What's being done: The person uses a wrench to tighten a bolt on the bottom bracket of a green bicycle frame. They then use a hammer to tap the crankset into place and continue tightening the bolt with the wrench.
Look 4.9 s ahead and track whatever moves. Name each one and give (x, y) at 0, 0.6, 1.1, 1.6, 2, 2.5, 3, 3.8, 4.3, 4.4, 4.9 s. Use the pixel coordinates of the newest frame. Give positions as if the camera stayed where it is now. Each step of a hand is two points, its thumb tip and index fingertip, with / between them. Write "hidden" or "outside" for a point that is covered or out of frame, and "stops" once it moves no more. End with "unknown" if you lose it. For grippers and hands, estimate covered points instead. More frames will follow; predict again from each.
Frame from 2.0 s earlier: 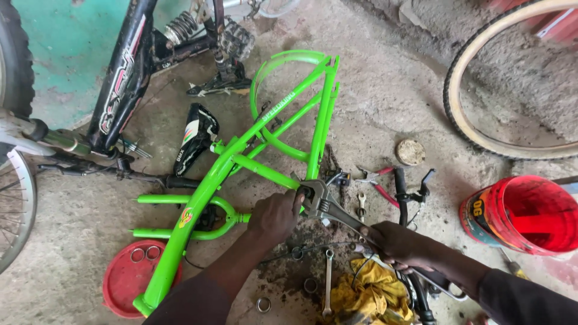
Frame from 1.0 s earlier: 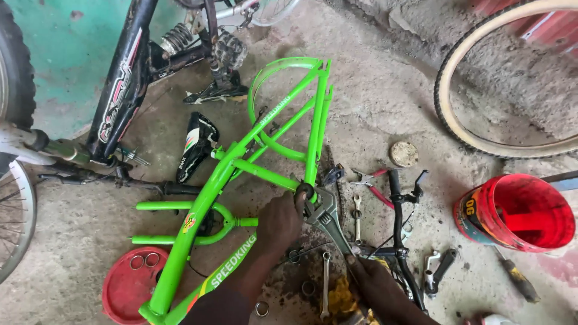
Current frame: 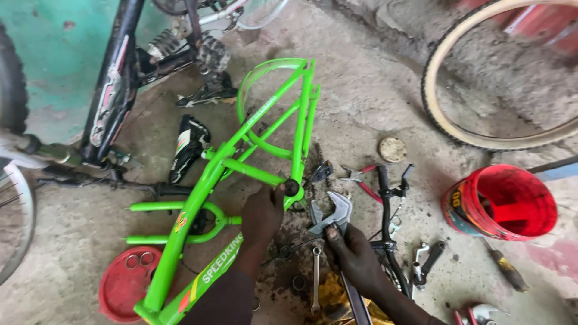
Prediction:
large adjustable wrench: (344, 260) (324, 256) (310, 253) (310, 253) (319, 254) (322, 257) (310, 253) (313, 251) (321, 251) (321, 250) (313, 249)
right hand: (331, 230)/(329, 243) (307, 239)/(313, 250) (298, 222)/(297, 235) (298, 223)/(297, 238) (310, 224)/(309, 239) (313, 220)/(307, 239) (298, 228)/(298, 236) (301, 217)/(298, 228) (313, 219)/(310, 246) (313, 217)/(310, 248) (307, 223)/(300, 239)

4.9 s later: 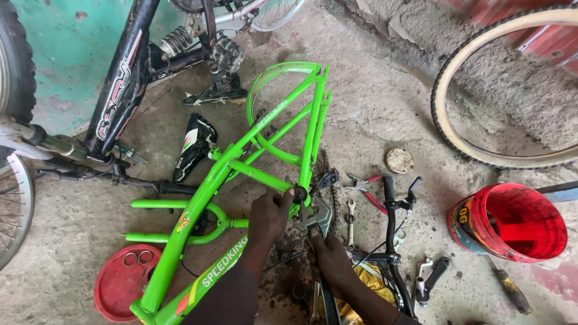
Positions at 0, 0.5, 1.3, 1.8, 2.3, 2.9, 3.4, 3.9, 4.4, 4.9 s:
large adjustable wrench: (322, 257) (313, 261) (312, 259) (317, 269) (321, 265) (313, 260) (314, 253) (312, 259) (318, 261) (319, 257)
left hand: (291, 193)/(279, 212) (292, 195)/(282, 214) (292, 195)/(283, 211) (292, 194)/(280, 213) (291, 194)/(280, 212) (292, 194)/(280, 212) (306, 200)/(283, 217) (323, 207)/(291, 217) (296, 196)/(296, 184) (301, 205)/(301, 206)
right hand: (315, 230)/(308, 247) (304, 235)/(300, 245) (301, 222)/(298, 235) (309, 240)/(305, 253) (317, 232)/(310, 251) (307, 234)/(303, 245) (307, 223)/(302, 236) (302, 228)/(297, 237) (315, 233)/(309, 250) (317, 230)/(309, 244)

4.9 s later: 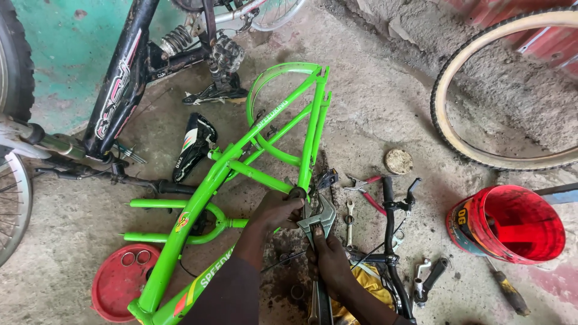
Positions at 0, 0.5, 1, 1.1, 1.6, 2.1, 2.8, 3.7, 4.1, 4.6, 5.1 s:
left hand: (301, 204)/(302, 205) (305, 205)/(303, 206) (305, 207)/(304, 206) (305, 208)/(305, 206) (306, 209)/(304, 208) (280, 197)/(275, 214) stops
right hand: (318, 230)/(309, 243) (320, 226)/(310, 244) (320, 223)/(311, 250) (319, 228)/(309, 251) (324, 226)/(309, 252) (314, 238)/(306, 253) (306, 235)/(303, 244) (307, 222)/(304, 246) (307, 228)/(302, 250) (299, 217)/(300, 244) (305, 220)/(297, 244)

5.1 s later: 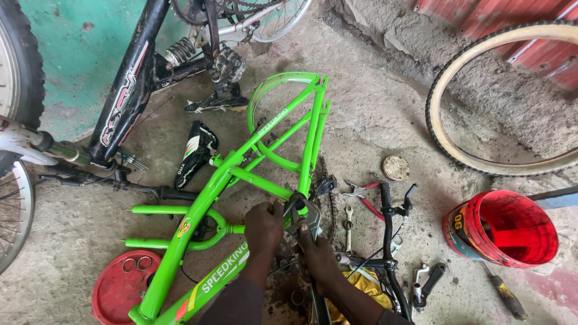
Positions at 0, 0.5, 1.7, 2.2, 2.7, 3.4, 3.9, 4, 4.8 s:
large adjustable wrench: (312, 262) (313, 261) (312, 262) (313, 260) (315, 263) (311, 256) (310, 252) (310, 254) (303, 251)
left hand: (278, 203)/(275, 221) (277, 203)/(274, 223) (278, 204)/(274, 222) (281, 201)/(276, 219) (285, 202)/(279, 205) (314, 202)/(307, 194) (316, 203)/(309, 194) (316, 204)/(308, 194) (279, 200)/(275, 203)
right hand: (304, 227)/(297, 251) (309, 232)/(298, 254) (305, 222)/(299, 245) (302, 222)/(302, 243) (303, 226)/(304, 243) (314, 230)/(299, 240) (317, 265)/(299, 254) (310, 273)/(303, 255) (304, 262)/(295, 276)

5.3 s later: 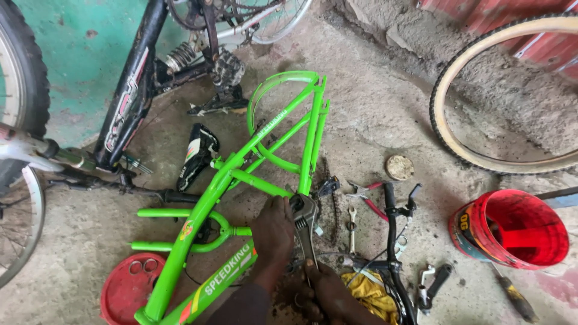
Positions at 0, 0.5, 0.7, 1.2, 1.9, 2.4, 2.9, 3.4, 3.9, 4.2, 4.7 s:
large adjustable wrench: (310, 257) (346, 269) (341, 269) (325, 250) (337, 239) (338, 245) (333, 241) stops
green bicycle frame: (254, 181) (246, 186) (248, 181) (245, 178) (240, 178) (242, 179) stops
left hand: (286, 202)/(282, 209) (277, 202)/(270, 205) (277, 198)/(272, 202) (284, 198)/(274, 200) (282, 198)/(273, 213) (284, 200)/(277, 211) (284, 200)/(276, 211) (284, 201)/(279, 209) stops
right hand: (310, 259)/(305, 277) (349, 298)/(347, 292) (348, 291)/(341, 303) (329, 258)/(327, 272) (334, 234)/(342, 257) (339, 246)/(346, 269) (332, 239)/(341, 266) (329, 238)/(344, 263) (326, 241)/(334, 249) (325, 235)/(343, 253) (327, 238)/(342, 258)

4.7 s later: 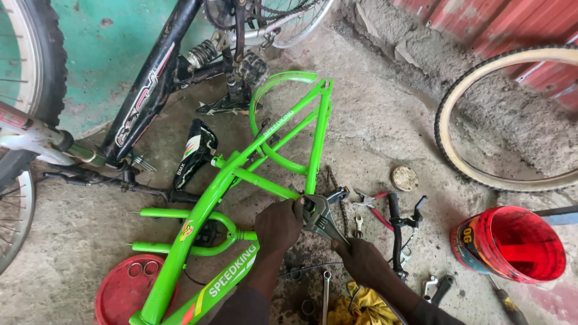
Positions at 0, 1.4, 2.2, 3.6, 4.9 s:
large adjustable wrench: (344, 244) (344, 239) (345, 237) (377, 207) (377, 219)
left hand: (300, 201)/(291, 215) (299, 203)/(291, 217) (303, 203)/(292, 214) (309, 204)/(296, 203) (307, 205)/(295, 195)
right hand: (335, 243)/(349, 263) (332, 236)/(344, 256) (332, 235)/(347, 246) (350, 214)/(370, 214) (349, 223)/(364, 222)

